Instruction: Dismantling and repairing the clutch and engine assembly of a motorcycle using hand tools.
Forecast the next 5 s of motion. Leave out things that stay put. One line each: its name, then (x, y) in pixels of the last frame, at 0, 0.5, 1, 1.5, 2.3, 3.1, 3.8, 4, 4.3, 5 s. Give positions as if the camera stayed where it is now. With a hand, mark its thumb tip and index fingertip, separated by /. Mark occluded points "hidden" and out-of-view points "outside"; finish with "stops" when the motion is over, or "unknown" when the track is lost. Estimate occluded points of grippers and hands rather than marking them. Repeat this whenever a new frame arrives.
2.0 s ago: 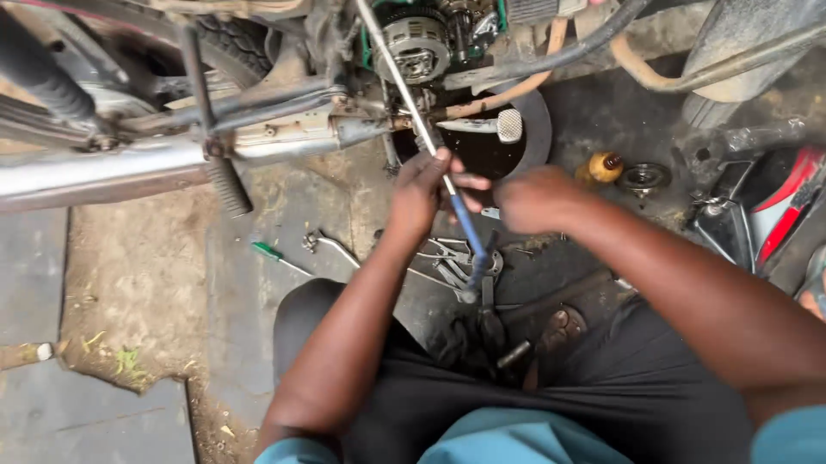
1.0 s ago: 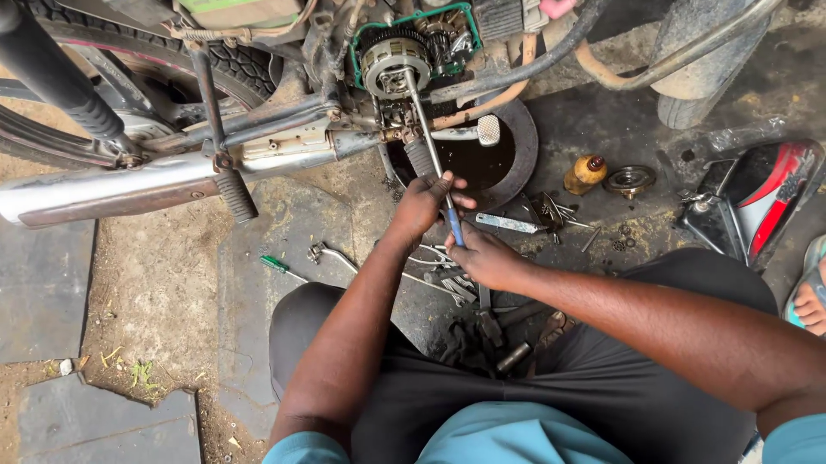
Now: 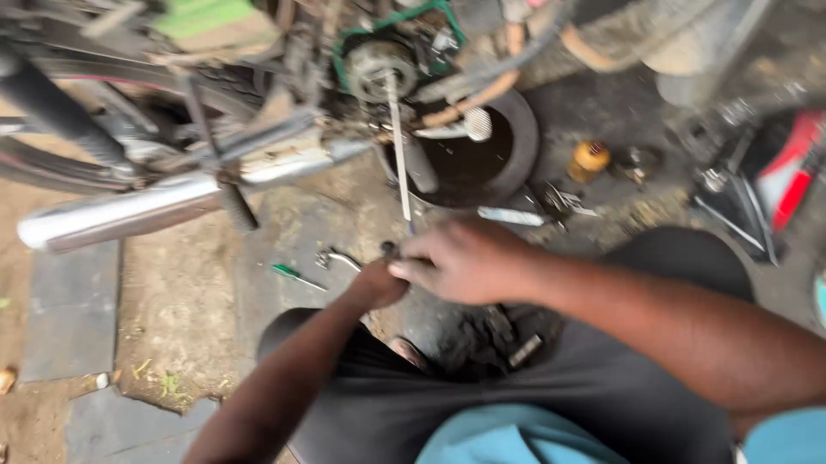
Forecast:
left hand: (408, 276)/(408, 260) (471, 290)/(464, 261) (403, 170)/(415, 165) (406, 170)/(413, 163) (400, 161)/(407, 152) (393, 150)/(399, 141) (400, 155)/(398, 146) (393, 155)/(397, 146) (399, 152)/(398, 145) (416, 298)/(402, 229)
right hand: (416, 269)/(431, 263) (423, 246)/(416, 243) (414, 255)/(416, 249) (416, 258)/(416, 252) (410, 248)/(404, 246) (398, 244)/(404, 257) (408, 250)/(399, 263) (398, 251)/(402, 255) (407, 256)/(407, 262) (398, 274)/(404, 279)

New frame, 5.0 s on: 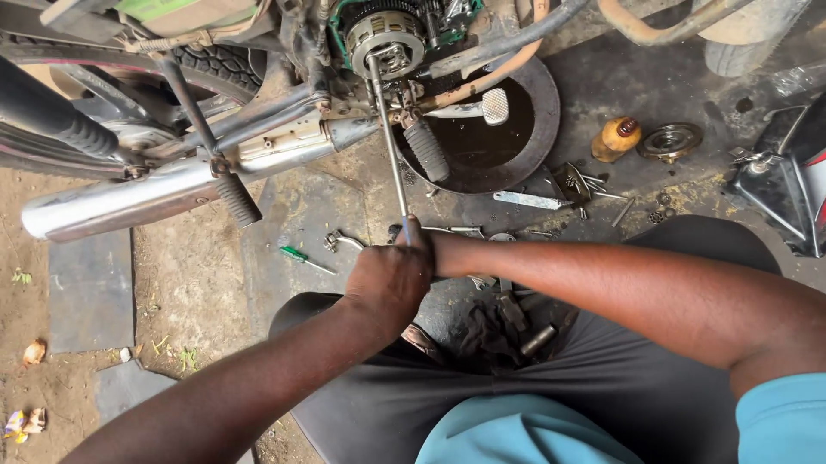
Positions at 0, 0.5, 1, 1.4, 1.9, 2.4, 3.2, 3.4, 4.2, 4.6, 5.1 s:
T-handle socket wrench with blue grip: (394, 165) (384, 164) (408, 169) (418, 181) (403, 169) (392, 162) (398, 166) (396, 170) (395, 160) (396, 171) (420, 162)
left hand: (421, 288)/(407, 214) (416, 274)/(388, 225) (389, 228)/(383, 219) (416, 173)/(393, 137) (402, 163)/(380, 126) (396, 164)/(391, 139) (393, 281)/(391, 278) (394, 273)/(393, 271) (388, 260)/(387, 246) (394, 280)/(386, 263) (443, 265)/(441, 249)
right hand: (401, 260)/(408, 265) (421, 254)/(434, 253) (431, 230)/(424, 222) (430, 241)/(428, 232) (413, 221)/(402, 222) (395, 218)/(398, 236) (404, 259)/(422, 273) (405, 261)/(423, 270) (395, 248)/(413, 249) (413, 269)/(437, 276) (430, 288)/(446, 271)

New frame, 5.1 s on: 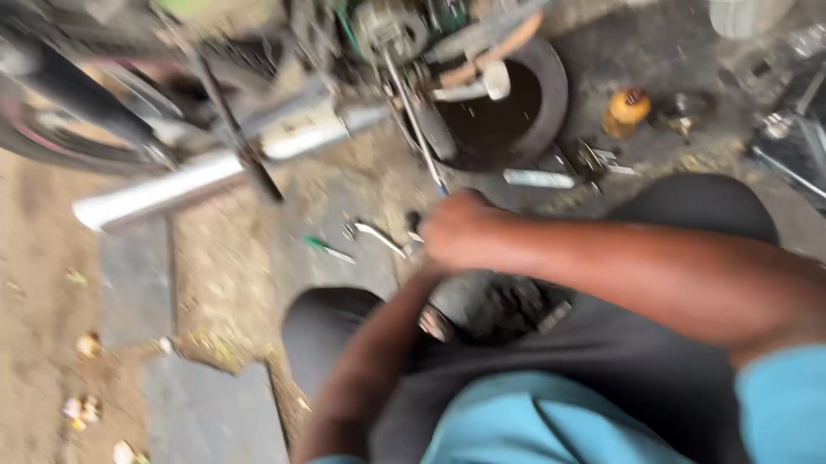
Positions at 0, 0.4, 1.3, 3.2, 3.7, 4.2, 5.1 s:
T-handle socket wrench with blue grip: (423, 144) (410, 144) (433, 147) hidden (455, 111) (435, 133) (415, 127)
left hand: (452, 247)/(449, 233) (457, 212)/(505, 224) (438, 143)/(440, 135) unknown
right hand: (432, 263)/(449, 247) (421, 209)/(425, 208) (452, 215)/(452, 210) unknown

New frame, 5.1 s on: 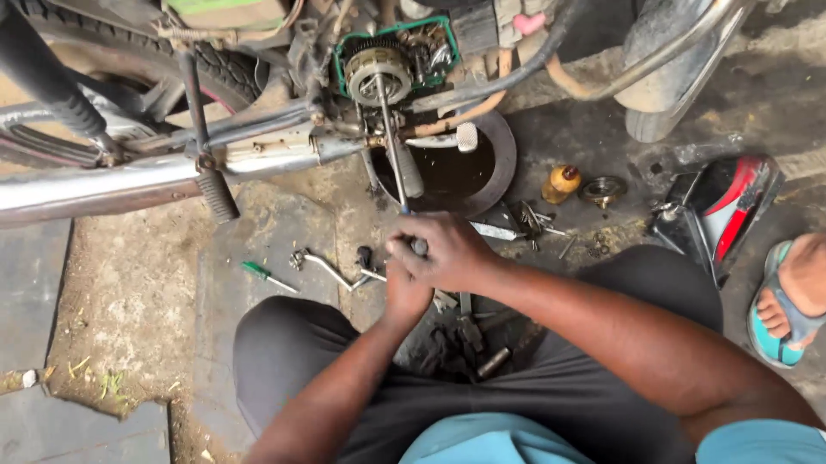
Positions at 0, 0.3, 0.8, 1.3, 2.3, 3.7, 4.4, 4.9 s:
T-handle socket wrench with blue grip: (396, 170) (405, 174) (405, 180) (410, 167) (415, 180) (409, 179) (411, 195) (406, 184)
left hand: (435, 257)/(424, 237) (439, 248)/(427, 239) (428, 257)/(425, 243) (447, 243)/(456, 249) (439, 240)/(476, 226) (423, 264)/(467, 266) (434, 286)/(436, 279) (368, 281)/(396, 288)
right hand: (383, 256)/(390, 253) (378, 263)/(389, 260) (380, 243)/(369, 259) (378, 209)/(375, 229) (297, 312)/(314, 309) (407, 231)/(403, 232) (417, 244)/(409, 234) (419, 233)/(411, 231)

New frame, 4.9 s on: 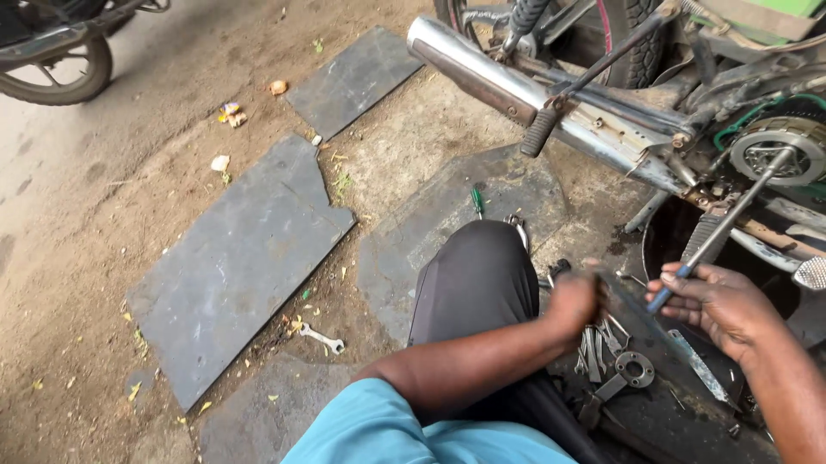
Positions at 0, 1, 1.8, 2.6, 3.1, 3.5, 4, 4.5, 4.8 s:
T-handle socket wrench with blue grip: (716, 235) (730, 263) (718, 252) (700, 249) (703, 242) (709, 250) (711, 259) (717, 278) (715, 251)
left hand: (592, 261)/(602, 289) (756, 239)/(748, 240) (745, 228)/(737, 228) (736, 215)/(734, 226) (733, 206)/(743, 217) (737, 202)/(754, 212) (746, 219)/(750, 228) (732, 245)/(735, 237) (752, 225)/(757, 232)
right hand: (674, 277)/(665, 270) (683, 296)/(677, 291) (672, 290)/(661, 283) (648, 277)/(622, 283) (640, 293)/(639, 289) (657, 283)/(666, 303) (662, 291)/(665, 282) (658, 304)/(663, 273) (635, 300)/(666, 296)

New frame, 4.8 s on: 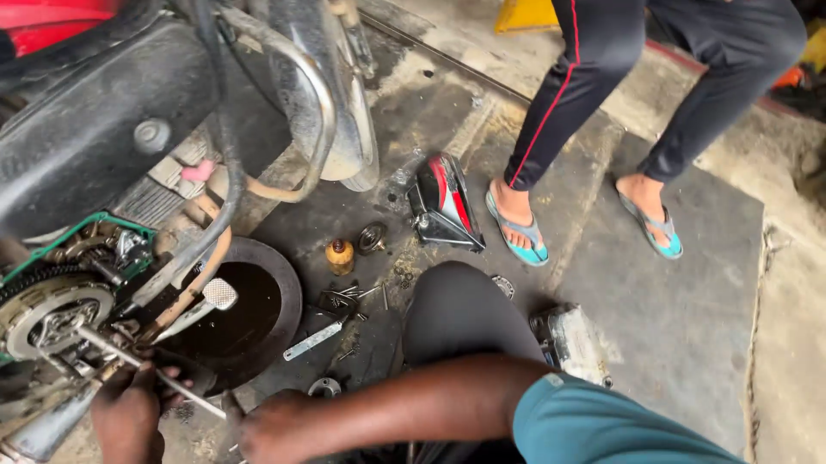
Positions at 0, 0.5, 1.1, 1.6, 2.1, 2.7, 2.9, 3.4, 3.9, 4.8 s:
T-handle socket wrench with blue grip: (181, 389) (179, 412) (178, 430) (182, 422) (175, 422) (186, 418) (181, 416) (183, 413) (177, 417) (182, 410)
left hand: (145, 366)/(156, 356) (142, 399)/(140, 379) (142, 402)/(139, 383) (136, 391)/(143, 373) (102, 383)/(116, 369) (116, 376)/(126, 360) (114, 377)/(124, 360) (119, 372)/(126, 358) (119, 371)/(130, 361) (122, 369)/(133, 359)
right hand: (252, 454)/(243, 417) outside/(249, 455) outside outside (224, 447)/outside outside outside outside outside (235, 459)/outside

